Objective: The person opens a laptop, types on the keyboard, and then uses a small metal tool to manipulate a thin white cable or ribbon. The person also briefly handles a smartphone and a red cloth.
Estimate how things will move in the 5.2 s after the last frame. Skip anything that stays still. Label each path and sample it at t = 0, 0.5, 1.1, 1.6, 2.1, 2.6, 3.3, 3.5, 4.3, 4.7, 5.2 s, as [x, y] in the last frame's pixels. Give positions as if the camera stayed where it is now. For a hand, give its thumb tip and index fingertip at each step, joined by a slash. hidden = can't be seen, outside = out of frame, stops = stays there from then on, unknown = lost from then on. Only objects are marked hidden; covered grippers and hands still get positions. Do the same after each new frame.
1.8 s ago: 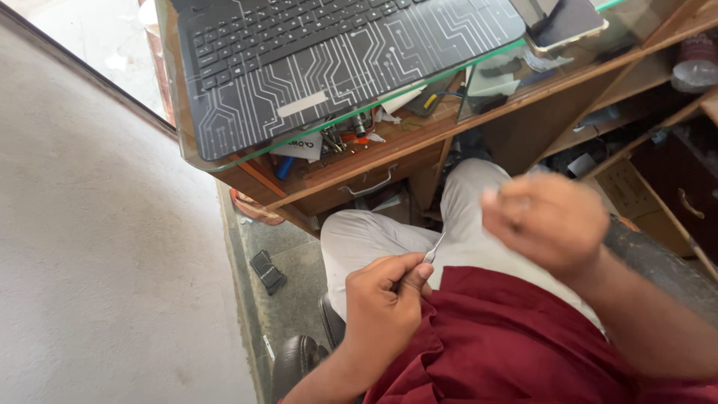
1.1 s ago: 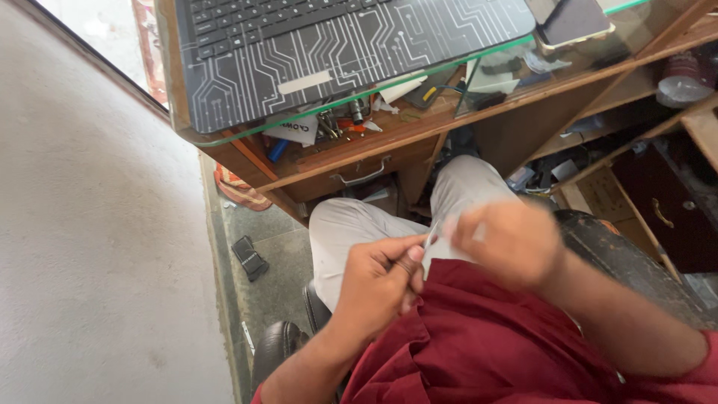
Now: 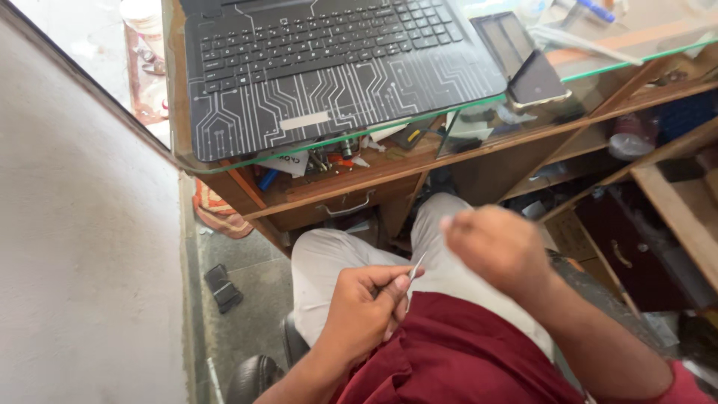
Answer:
small metal tweezers with dark grip: [412, 275] hidden hidden [425, 273] [430, 270] [425, 264] [415, 265] [417, 266] [380, 222] [370, 241] [377, 254]
small thin metal blade: hidden hidden hidden hidden hidden hidden hidden hidden hidden [442, 222] [396, 234]
left hand: [405, 281]/[421, 276] [421, 256]/[423, 259] [414, 253]/[414, 247] [416, 262]/[415, 259] [421, 259]/[422, 255] [406, 255]/[414, 243] [392, 255]/[400, 243] [384, 248]/[392, 234] [384, 237]/[380, 226] [379, 247]/[368, 230] [386, 255]/[377, 242]
right hand: [451, 253]/[458, 252] [454, 229]/[458, 223] [384, 317]/[385, 319] [407, 318]/[408, 311] [416, 314]/[416, 305] [428, 298]/[429, 292] [418, 296]/[419, 289] [420, 296]/[421, 290] [441, 249]/[440, 240] [441, 229]/[446, 215] [404, 239]/[408, 235]

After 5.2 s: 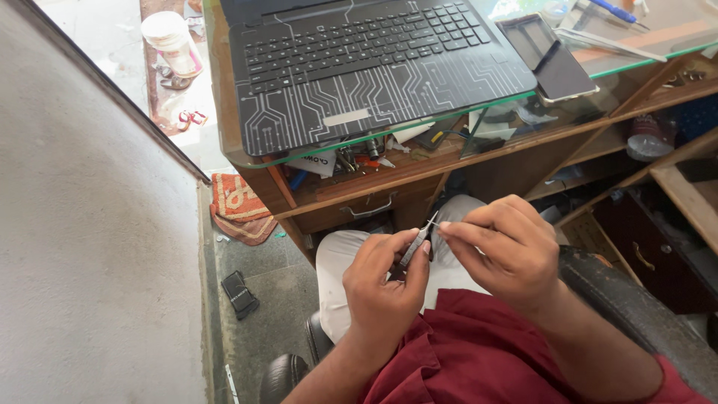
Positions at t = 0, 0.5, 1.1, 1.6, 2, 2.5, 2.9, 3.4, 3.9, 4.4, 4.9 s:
small metal tweezers with dark grip: [415, 245] [420, 251] [424, 253] [415, 253] [419, 257] [424, 260] [420, 262] [426, 263] [429, 262] [447, 261] [462, 283]
small thin metal blade: [435, 223] [444, 224] [448, 228] [439, 235] [436, 233] [455, 210] [443, 238] [444, 244] [453, 243] [470, 248] hidden
left hand: [424, 246]/[415, 233] [429, 253]/[420, 240] [430, 255]/[424, 243] [423, 255]/[414, 241] [424, 257]/[416, 246] [428, 263]/[423, 252] [424, 264]/[418, 253] [429, 265]/[424, 256] [430, 266]/[424, 257] [436, 262]/[437, 258] [446, 290]/[460, 271]
right hand: [442, 229]/[449, 223] [448, 232]/[455, 224] [447, 239]/[455, 230] [455, 245]/[450, 235] [457, 250]/[446, 232] [465, 223]/[465, 212] [454, 256]/[458, 244] [452, 260]/[457, 247] [461, 259]/[466, 245] [478, 251]/[476, 241] [485, 291]/[482, 287]

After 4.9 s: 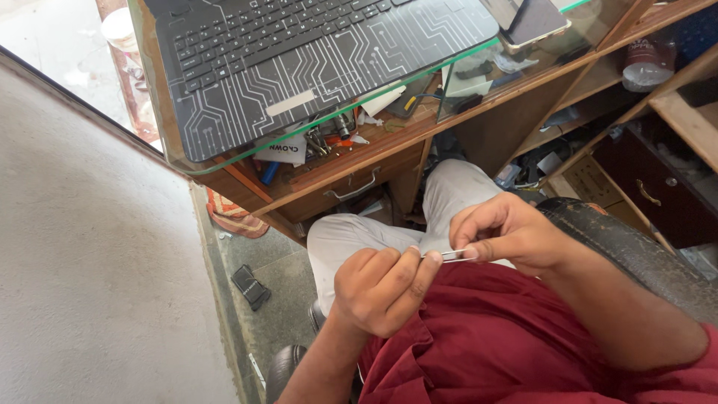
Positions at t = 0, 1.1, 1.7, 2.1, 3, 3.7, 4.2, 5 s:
small metal tweezers with dark grip: [442, 256] [403, 242] [405, 242] [408, 243] [436, 255] [412, 236] [409, 226] [389, 226]
left hand: [425, 267]/[434, 247] [414, 240]/[400, 230] [412, 239]/[403, 229] [414, 241]/[407, 233] [428, 250]/[422, 248] [399, 238]/[399, 229] [394, 233]/[398, 223] [383, 231]/[377, 227]
right hand: [470, 259]/[466, 255] [435, 233]/[434, 225] [432, 241]/[430, 230] [437, 233]/[438, 222] [463, 262]/[459, 258] [422, 219]/[420, 214] [465, 189]/[469, 181] [423, 209]/[425, 201]

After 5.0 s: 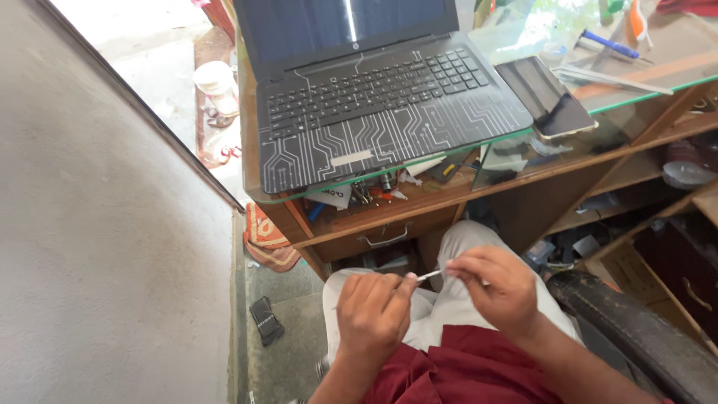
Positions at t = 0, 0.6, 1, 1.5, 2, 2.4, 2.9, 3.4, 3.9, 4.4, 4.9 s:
small metal tweezers with dark grip: [420, 278] [407, 287] [409, 284] [489, 207] [545, 224] [554, 238] [552, 248] [555, 257] [527, 264] [510, 269] [492, 248]
small thin metal blade: hidden hidden hidden hidden [560, 210] [556, 229] [565, 229] [581, 209] [548, 206] hidden hidden
left hand: [413, 282]/[408, 278] [409, 299]/[400, 285] [411, 293]/[405, 286] [489, 229]/[494, 216] [550, 240]/[548, 220] [559, 251]/[548, 226] [556, 258]/[545, 244] [549, 260]/[550, 270] [527, 256]/[524, 271] [512, 255]/[513, 269] [510, 241]/[499, 239]
right hand: [453, 268]/[456, 261] [420, 283]/[418, 279] [418, 279]/[416, 272] [520, 180]/[534, 171] [569, 201]/[586, 199] [552, 222]/[574, 217] [560, 224]/[574, 222] [569, 221]/[585, 217] [555, 220]/[570, 220] [530, 224]/[546, 224] [603, 145]/[621, 138]

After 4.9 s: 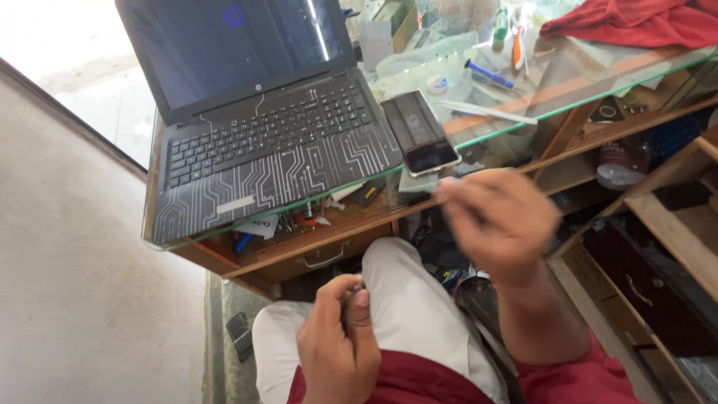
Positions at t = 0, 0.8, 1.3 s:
long silver tweezers: [488, 112] [498, 109] [569, 99]
left hand: [370, 284]/[365, 281] [448, 109]/[446, 113] [468, 45]/[473, 42]
right hand: [446, 191]/[452, 187] [530, 129]/[526, 120] [594, 102]/[600, 94]

